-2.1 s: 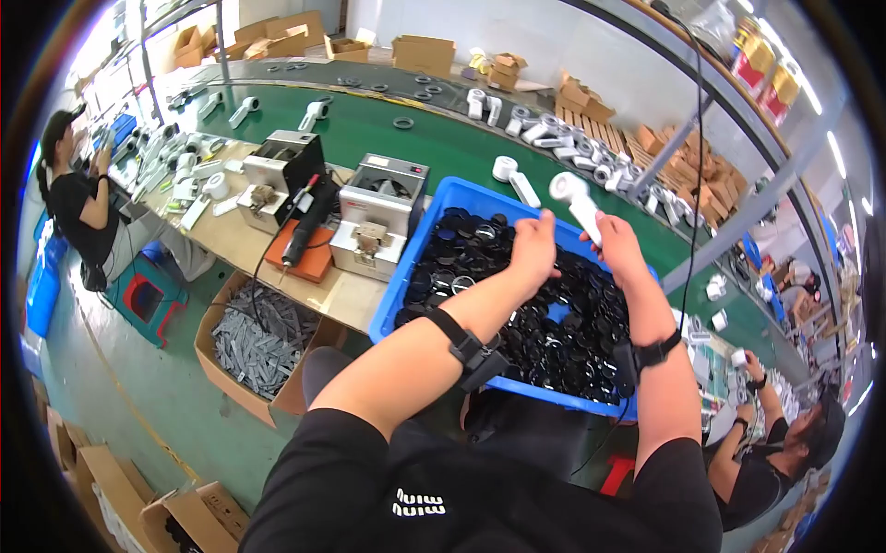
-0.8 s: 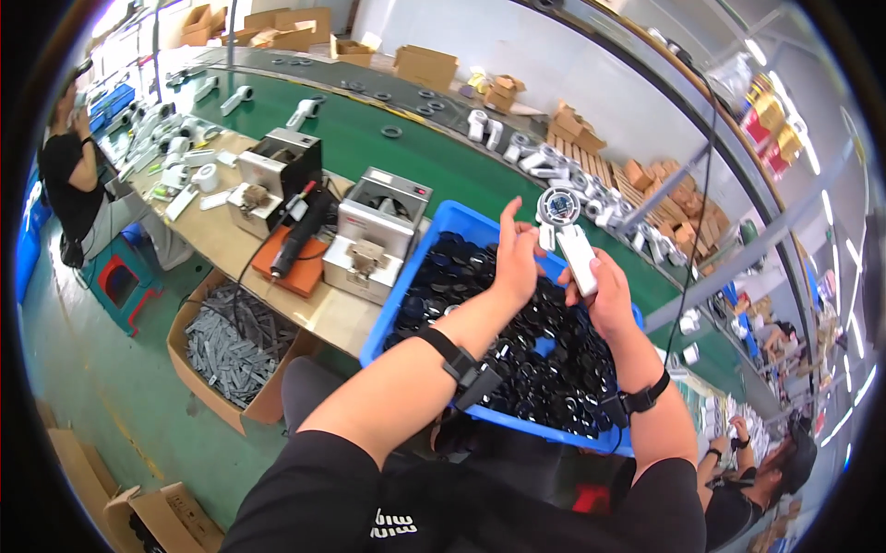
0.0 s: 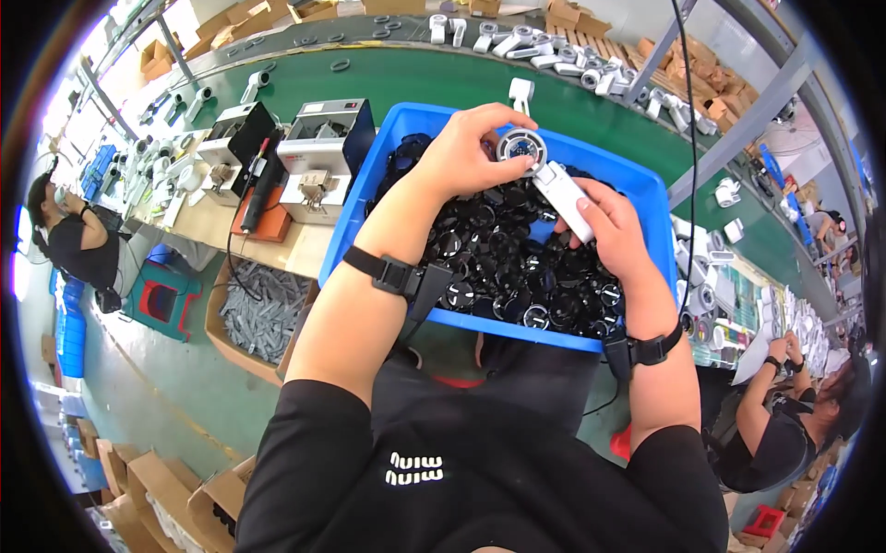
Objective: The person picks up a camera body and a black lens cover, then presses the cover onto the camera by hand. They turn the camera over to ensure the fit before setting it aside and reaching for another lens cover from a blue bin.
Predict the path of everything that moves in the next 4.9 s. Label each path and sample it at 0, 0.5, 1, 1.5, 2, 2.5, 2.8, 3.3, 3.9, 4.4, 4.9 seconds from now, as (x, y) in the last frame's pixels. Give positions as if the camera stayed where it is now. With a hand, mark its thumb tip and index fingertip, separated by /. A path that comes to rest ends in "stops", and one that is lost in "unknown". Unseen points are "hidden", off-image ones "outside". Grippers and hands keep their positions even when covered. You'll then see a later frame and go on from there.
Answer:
white camera body with handle: (544, 176) (539, 183) (511, 162) (511, 163) (571, 155) (586, 159) (592, 153) stops
round black lens cover: hidden hidden hidden (569, 205) (585, 207) (579, 213) (581, 217) (582, 224) (587, 233) stops
left hand: (528, 165)/(528, 132) (521, 165)/(522, 138) (499, 104)/(509, 104) (507, 110)/(515, 104) (569, 218)/(561, 118) (570, 243)/(570, 135) (573, 239)/(584, 143) (573, 238)/(587, 152) (579, 249)/(595, 159) stops
right hand: (578, 199)/(558, 188) (563, 216)/(549, 193) (564, 243)/(555, 227) (575, 220)/(576, 209) (591, 215)/(597, 202) (585, 228)/(591, 211) (588, 228)/(594, 211) (584, 232)/(595, 217) (591, 234)/(607, 227) (585, 237)/(608, 233) (591, 232)/(609, 225)

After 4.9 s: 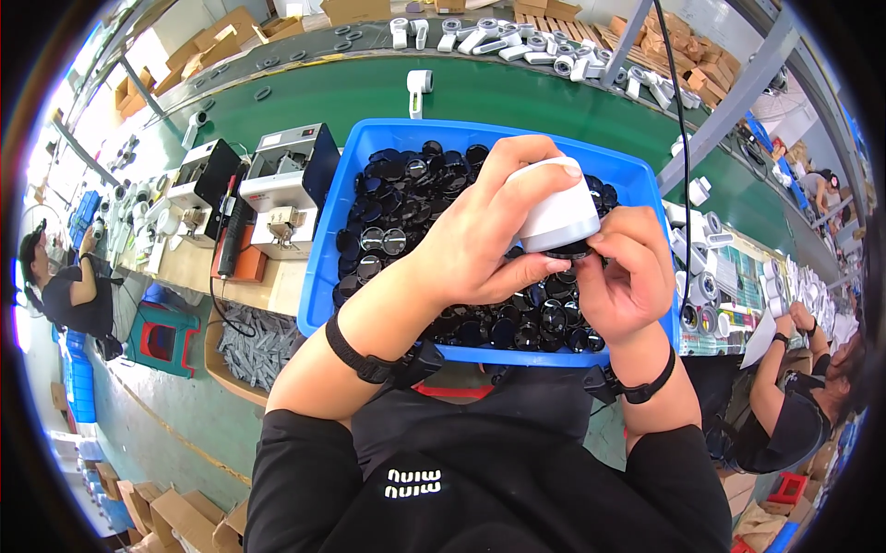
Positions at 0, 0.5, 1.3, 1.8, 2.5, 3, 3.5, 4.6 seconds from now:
white camera body with handle: (554, 210) (547, 213) (545, 243) (87, 424) (332, 119) (452, 83) (416, 93) (416, 93)
round black lens cover: (569, 250) (564, 255) (581, 208) (589, 184) (484, 80) hidden hidden hidden
left hand: (561, 268)/(577, 170) (560, 267)/(565, 175) (556, 292)/(568, 209) (579, 200)/(567, 137) (502, 151)/(473, 125) (520, 166)/(503, 142) (559, 203)/(550, 178) (529, 185)/(524, 121)
right hand: (574, 246)/(593, 240) (566, 259)/(584, 245) (564, 272)/(597, 255) (598, 208)/(608, 154) (535, 91)/(523, 103) (512, 106)/(512, 106) (643, 140)/(645, 124) (562, 195)/(560, 161)

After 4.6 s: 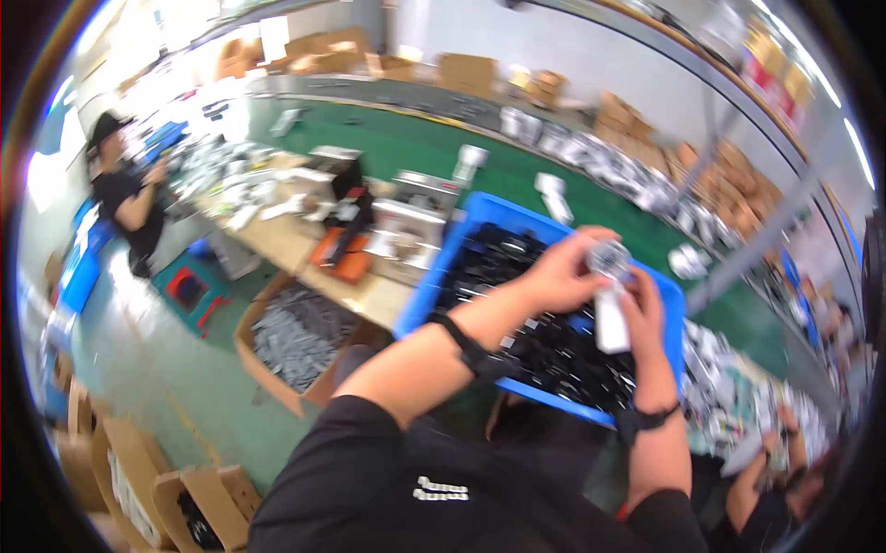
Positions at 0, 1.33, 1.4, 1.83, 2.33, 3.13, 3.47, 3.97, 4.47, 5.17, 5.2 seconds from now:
white camera body with handle: (609, 288) (633, 313) (635, 313) (635, 310) (630, 311) (637, 273) (635, 267) (649, 262) (647, 277) stops
left hand: (604, 282)/(614, 237) (587, 304)/(609, 279) (587, 304)/(609, 279) (584, 305)/(609, 280) (582, 304)/(603, 285) (598, 266)/(598, 222) (595, 262)/(591, 217) (600, 274)/(601, 221) (590, 318)/(619, 258) (610, 321)/(631, 264) (612, 321)/(631, 264)
right hand: (620, 296)/(624, 272) (594, 343)/(592, 317) (596, 342)/(593, 317) (600, 339)/(595, 319) (595, 342)/(591, 321) (593, 320)/(588, 335) (579, 372)/(585, 357) (618, 317)/(616, 301) (618, 320)/(626, 312) (623, 324)/(633, 313) (622, 324)/(634, 313)

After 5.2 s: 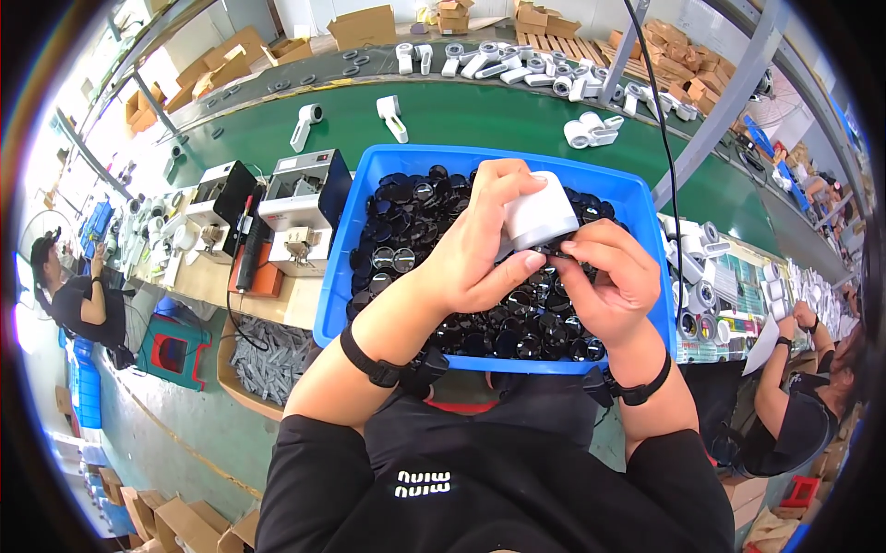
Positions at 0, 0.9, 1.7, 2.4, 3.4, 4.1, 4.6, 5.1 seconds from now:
white camera body with handle: (536, 214) (540, 241) (479, 203) (433, 110) (425, 116) stops
white camera body with handle: hidden hidden hidden hidden (588, 159) (502, 206) (524, 213) (460, 179)
round black lens cover: (551, 250) hidden (522, 161) hidden hidden hidden hidden hidden
left hand: (541, 262)/(541, 180) (547, 286)/(543, 214) (483, 189)/(487, 135) (523, 191)/(513, 164) (507, 213)/(509, 193) (505, 202)/(481, 135) (515, 208)/(522, 149) (451, 145)/(442, 124)
right hand: (559, 260)/(566, 245) (557, 272)/(576, 269) (514, 263)/(546, 204) (511, 101)/(508, 112) (542, 154)/(542, 141) (520, 205)/(533, 157) (526, 251)/(522, 229) (555, 239)/(556, 230)

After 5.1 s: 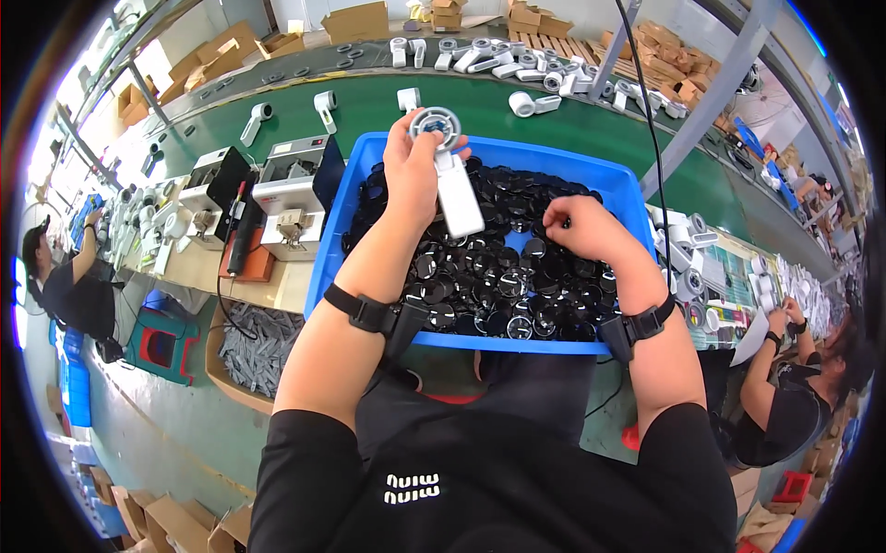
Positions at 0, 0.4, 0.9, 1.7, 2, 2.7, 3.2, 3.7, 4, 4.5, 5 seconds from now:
white camera body with handle: (447, 165) (450, 184) (496, 188) (514, 183) (515, 189) (526, 195) (487, 175) (536, 120) (505, 127) hidden hidden
white camera body with handle: (532, 104) (532, 104) (532, 104) (532, 104) (532, 104) (532, 104) (532, 104) (532, 104) (532, 104) (396, 106) (406, 125)
round black lens cover: hidden hidden (529, 205) (536, 221) (542, 232) (536, 219) (500, 146) hidden hidden hidden hidden
left hand: (438, 131)/(431, 112) (443, 146)/(446, 126) (513, 221)/(503, 134) (530, 237)/(536, 164) (532, 253)/(534, 179) (532, 239)/(546, 171) (482, 162)/(471, 118) (525, 198)/(512, 166) (530, 176)/(520, 160) (504, 150)/(499, 148) (470, 128)/(473, 133)
right hand: (540, 225)/(541, 217) (527, 257)/(528, 246) (549, 219)/(552, 207) (542, 237)/(554, 224) (544, 244)/(562, 231) (545, 225)/(566, 155) (498, 250)/(509, 201) (554, 142)/(569, 142) (501, 129)/(525, 125) (488, 115)/(464, 92) (482, 116)/(476, 98)

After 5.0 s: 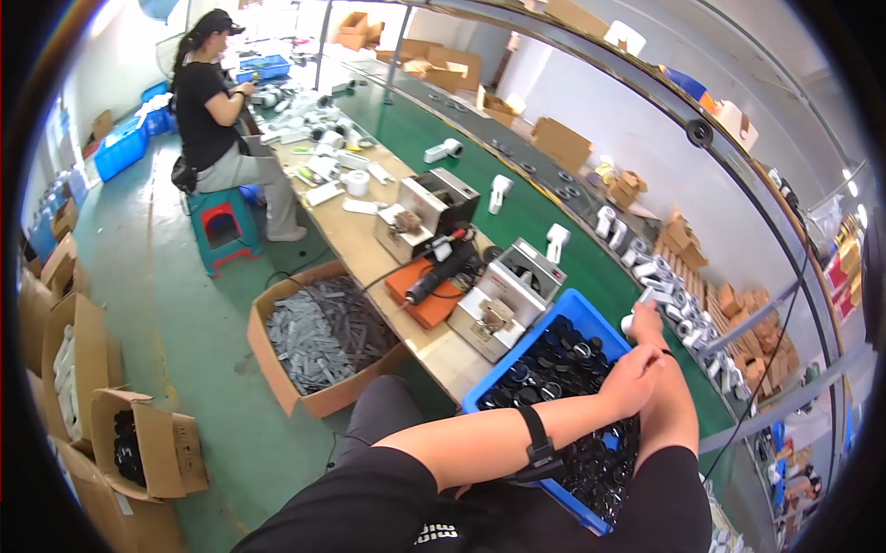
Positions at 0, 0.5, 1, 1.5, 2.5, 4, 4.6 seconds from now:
white camera body with handle: (630, 324) (667, 354) (617, 395) (612, 400) (605, 350) (644, 406) (633, 421)
left hand: (661, 360)/(658, 363) (668, 395)/(694, 341) (655, 381)/(663, 371) (635, 405)/(656, 387) (646, 343)/(648, 329) (661, 448)/(698, 405) (653, 452)/(699, 423)
right hand: (635, 327)/(641, 311) (675, 365)/(677, 379) (612, 426)/(628, 403) (619, 436)/(629, 419) (589, 450)/(594, 443) (665, 447)/(682, 443) (664, 453)/(676, 454)

